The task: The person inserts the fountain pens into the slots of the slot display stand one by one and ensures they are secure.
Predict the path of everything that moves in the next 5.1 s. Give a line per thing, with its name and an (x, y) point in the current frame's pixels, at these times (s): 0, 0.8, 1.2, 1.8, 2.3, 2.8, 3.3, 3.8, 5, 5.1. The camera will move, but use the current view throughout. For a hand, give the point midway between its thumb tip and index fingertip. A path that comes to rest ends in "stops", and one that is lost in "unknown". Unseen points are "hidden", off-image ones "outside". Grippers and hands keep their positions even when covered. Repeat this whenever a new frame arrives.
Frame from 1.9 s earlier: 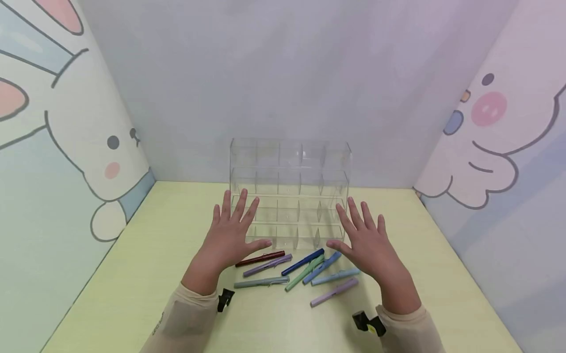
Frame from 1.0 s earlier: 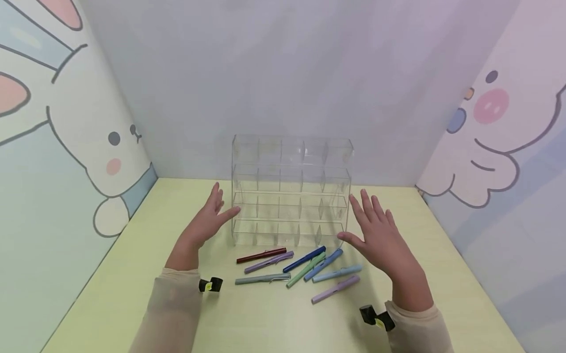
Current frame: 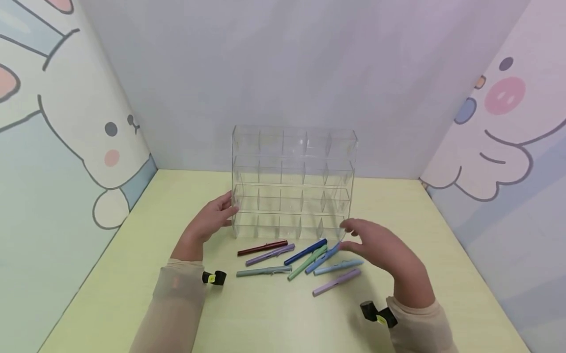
light blue fountain pen: (339, 267) (339, 267) (338, 268) (335, 262) (336, 263) (334, 259) (337, 248) (341, 231) (337, 204) (336, 201)
right hand: (342, 240) (358, 267) (358, 268) (349, 262) (356, 262) (356, 255) (348, 232) (350, 209) (354, 185) (353, 183)

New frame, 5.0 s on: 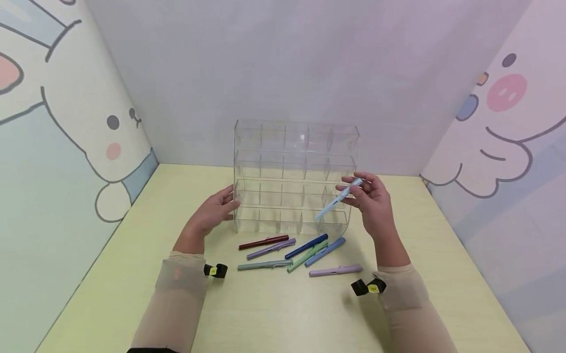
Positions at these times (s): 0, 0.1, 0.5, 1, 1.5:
light blue fountain pen: (339, 199) (338, 196) (335, 180) (332, 159) (327, 132)
right hand: (355, 181) (354, 178) (352, 161) (348, 138) (344, 110)

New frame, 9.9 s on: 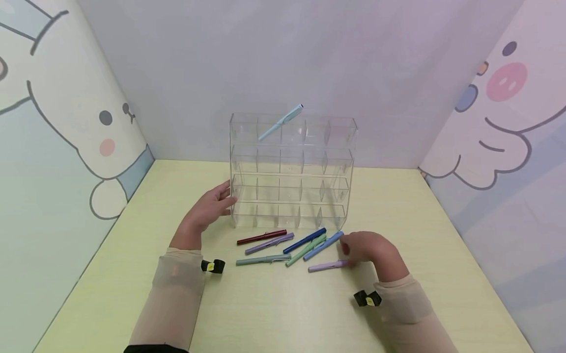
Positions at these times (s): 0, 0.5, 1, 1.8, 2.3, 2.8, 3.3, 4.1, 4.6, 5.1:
pale lilac fountain pen: (334, 266) (334, 260) (334, 252) (333, 214) (339, 202) (341, 195) (347, 188) (351, 163) (349, 149) (351, 131)
right hand: (349, 264) (349, 262) (351, 251) (348, 212) (357, 196) (363, 189) (372, 181) (379, 154) (379, 140) (381, 120)

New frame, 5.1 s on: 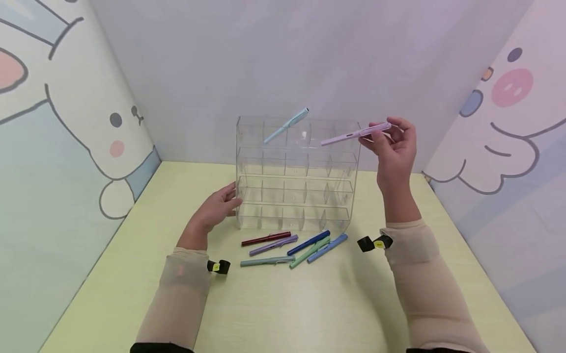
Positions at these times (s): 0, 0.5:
pale lilac fountain pen: (356, 134) (356, 119)
right hand: (385, 123) (384, 106)

